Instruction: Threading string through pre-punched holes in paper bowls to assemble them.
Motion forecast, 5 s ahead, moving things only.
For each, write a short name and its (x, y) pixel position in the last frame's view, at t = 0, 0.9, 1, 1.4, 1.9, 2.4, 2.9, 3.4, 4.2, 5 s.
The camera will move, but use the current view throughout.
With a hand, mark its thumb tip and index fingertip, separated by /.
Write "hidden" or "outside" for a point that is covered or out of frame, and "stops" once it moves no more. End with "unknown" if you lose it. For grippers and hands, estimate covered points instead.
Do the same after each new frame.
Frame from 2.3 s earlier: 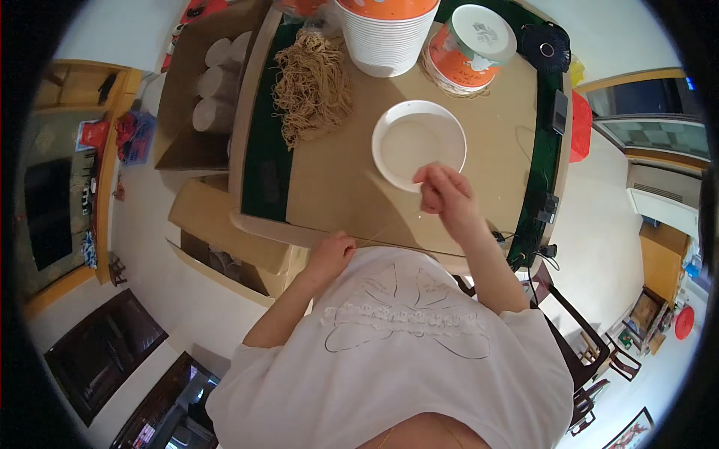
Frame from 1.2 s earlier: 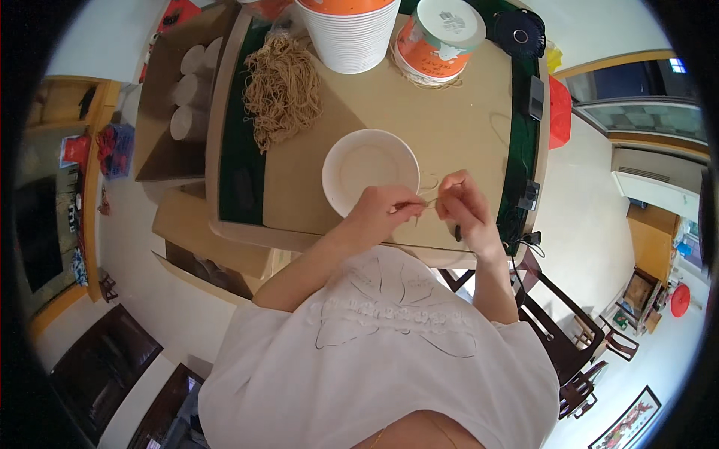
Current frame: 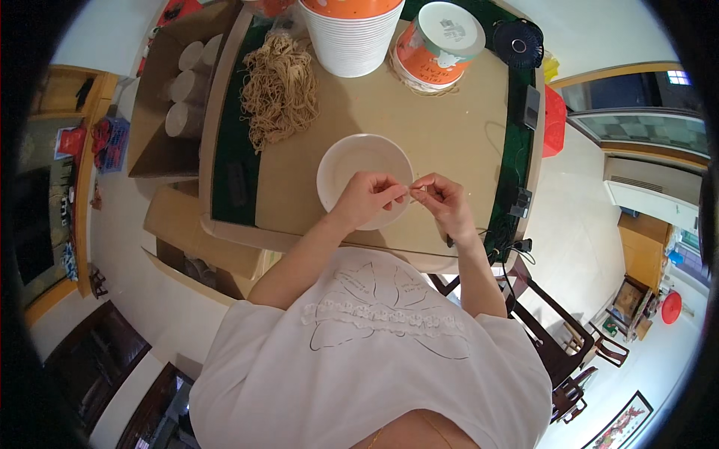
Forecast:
orange paper bowl with white inside: (364, 180) (365, 181) (364, 181) (364, 181) (365, 191) (364, 190) (356, 190) (357, 188) (350, 175) (345, 173)
piece of tan string: (411, 189) (422, 187) (422, 187) (418, 192) (417, 186) (404, 189) (395, 187) (392, 178) (386, 179) (374, 190)
left hand: (403, 191)/(403, 196) (400, 167)/(397, 162) (401, 166)/(398, 162) (397, 167)/(395, 167) (393, 177)/(401, 180) (401, 208)/(400, 204) (384, 189)/(384, 187) (388, 179)/(388, 180) (388, 188)/(387, 185) (377, 171)/(382, 180)
right hand: (413, 193)/(413, 189) (416, 159)/(415, 158) (414, 160)/(412, 159) (416, 168)/(413, 167) (399, 211)/(398, 207) (414, 178)/(414, 167) (408, 199)/(409, 189) (398, 177)/(397, 171) (393, 175)/(393, 173) (387, 185)/(388, 175)

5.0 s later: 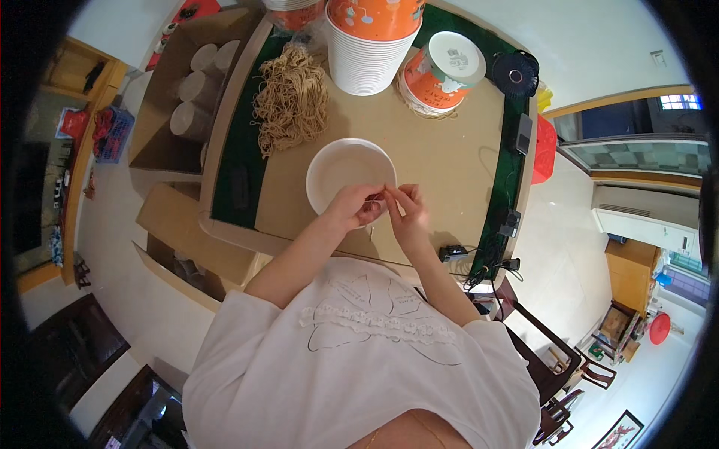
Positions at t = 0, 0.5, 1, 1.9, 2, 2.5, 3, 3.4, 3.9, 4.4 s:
piece of tan string: (375, 202) (378, 198) (382, 194) (379, 193) (379, 193) (379, 192) (379, 191) (380, 190) (385, 192) (396, 196)
left hand: (379, 184)/(382, 193) (381, 193)/(384, 193) (380, 190)/(384, 191) (369, 182)/(372, 183) (367, 178)/(371, 181) (380, 194)/(374, 184) (372, 190)/(371, 184) (373, 191)/(371, 189) (380, 191)/(378, 189) (393, 201)/(391, 196)

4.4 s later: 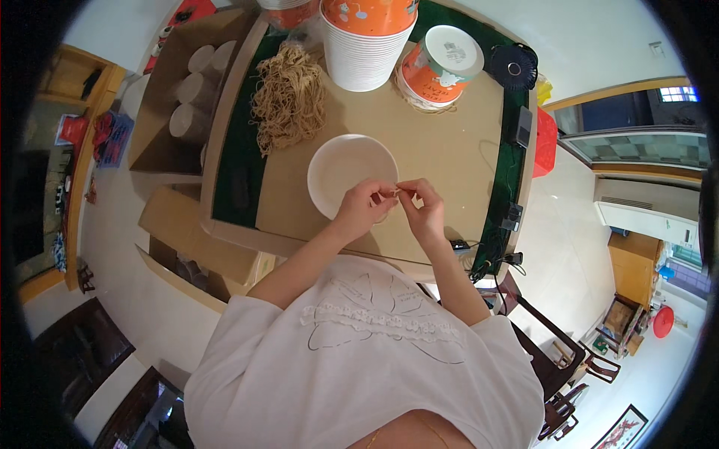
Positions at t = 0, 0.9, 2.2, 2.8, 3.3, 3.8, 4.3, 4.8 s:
orange paper bowl with white inside: (352, 177) (349, 199) (394, 168) (366, 135) (366, 142) (351, 173) (355, 174) (362, 175)
piece of tan string: (395, 192) (386, 187) (355, 212) (329, 166) (401, 195) (391, 216) (398, 214) (408, 203)
left hand: (392, 197)/(390, 192) (368, 187)/(374, 194) (349, 228)/(356, 237) (300, 175)/(302, 174) (372, 188)/(378, 177) (377, 196)/(383, 184) (386, 181)/(388, 178) (396, 180)/(393, 182)
right hand: (401, 192)/(402, 187) (393, 198)/(397, 185) (402, 211)/(389, 213) (424, 192)/(423, 183) (434, 186)/(437, 173) (409, 188)/(404, 188) (412, 184)/(411, 183) (410, 182)/(410, 181)

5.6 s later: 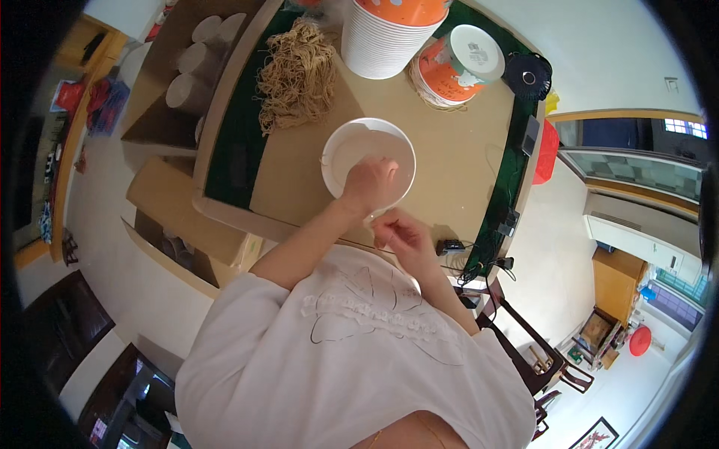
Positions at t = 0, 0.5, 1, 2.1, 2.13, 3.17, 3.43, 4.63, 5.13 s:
orange paper bowl with white inside: (368, 164) (369, 164) (371, 165) (369, 164) (369, 164) (370, 165) (370, 164) (377, 162) (381, 155)
piece of tan string: (370, 221) (412, 197) (413, 199) (411, 206) (411, 206) (410, 205) (409, 203) (405, 170) (408, 172)
left hand: (394, 172)/(392, 172) (403, 177)/(402, 175) (408, 175)/(403, 178) (410, 180)/(406, 181) (409, 179)/(406, 179) (406, 177)/(402, 177) (396, 176)/(397, 168) (406, 172)/(402, 172) (415, 187)/(403, 181)
right hand: (381, 227)/(376, 228) (416, 180)/(413, 178) (417, 180)/(412, 177) (417, 184)/(417, 185) (419, 183)/(419, 184) (417, 180)/(413, 179) (419, 183)/(414, 181) (411, 172)/(411, 169) (415, 171)/(415, 169)

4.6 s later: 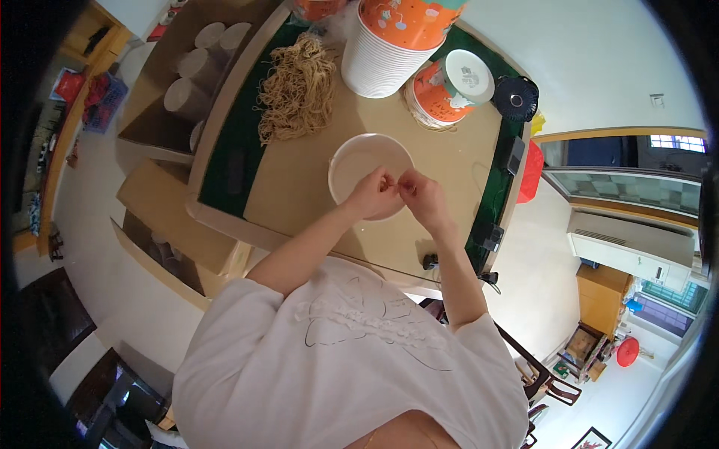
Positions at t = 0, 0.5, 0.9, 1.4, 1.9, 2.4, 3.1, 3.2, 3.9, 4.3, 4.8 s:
piece of tan string: (397, 185) (399, 187) (392, 197) (398, 191) (403, 190) (404, 188) (403, 191) (402, 190) (402, 191) (401, 187) (408, 196)
left hand: (398, 187)/(394, 187) (406, 201)/(395, 195) (400, 185)/(402, 189) (400, 188)/(401, 188) (399, 186)/(402, 188) (399, 189)/(401, 188) (396, 180)/(397, 181) (395, 178)/(397, 179) (391, 173)/(390, 175) (394, 173)/(395, 175) (405, 201)/(399, 200)
right hand: (403, 187)/(403, 185) (407, 186)/(406, 184) (409, 193)/(409, 189) (410, 196)/(408, 186) (409, 192)/(411, 190) (410, 191)/(411, 190) (408, 196)/(410, 194) stops

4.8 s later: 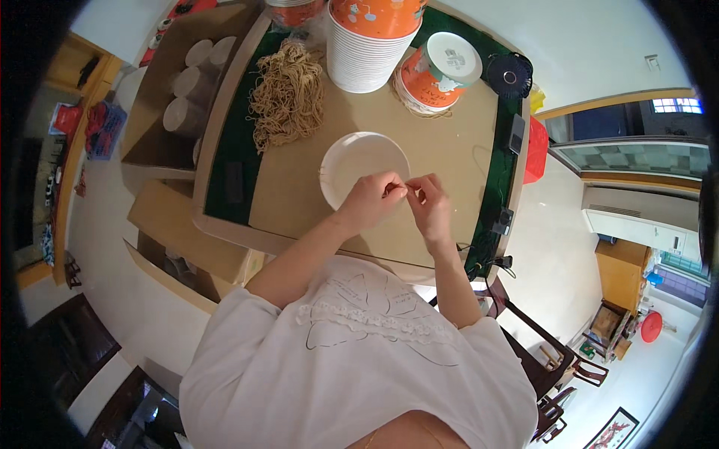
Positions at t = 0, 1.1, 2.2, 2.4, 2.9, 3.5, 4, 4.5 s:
orange paper bowl with white inside: (364, 175) (371, 187) (369, 217) (351, 229) (365, 222) (489, 54) (442, 65) (442, 65)
piece of tan string: (404, 186) (406, 185) (380, 175) (395, 209) hidden hidden hidden hidden
left hand: (402, 191)/(396, 192) (393, 188)/(393, 185) (339, 183)/(340, 189) (325, 191)/(332, 198) (335, 209)/(348, 214) (453, 63)/(477, 29) (492, 370)/(494, 371) (535, 431)/(543, 418)
right hand: (409, 189)/(411, 184) (413, 190)/(414, 186) (406, 184)/(401, 192) (406, 197)/(398, 207) (411, 192)/(396, 203) (520, 78)/(513, 63) (481, 55)/(483, 39) (438, 77)/(436, 58)

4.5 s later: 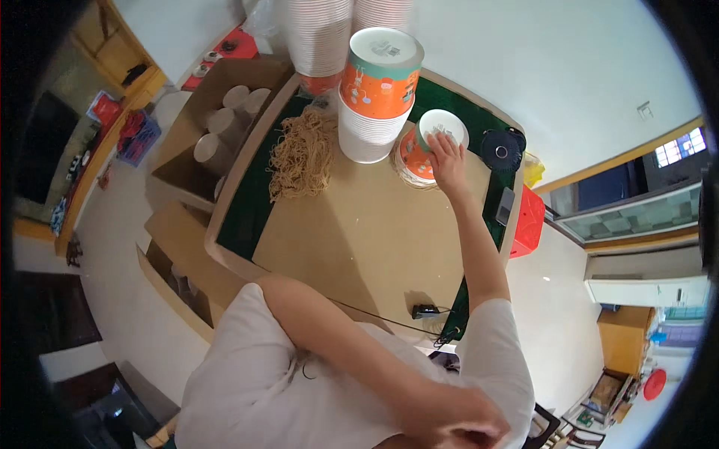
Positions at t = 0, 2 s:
orange paper bowl with white inside: (381, 72) (367, 256)
left hand: outside (326, 215)/(344, 215)
right hand: (431, 155)/(430, 137) (390, 235)/(384, 230)

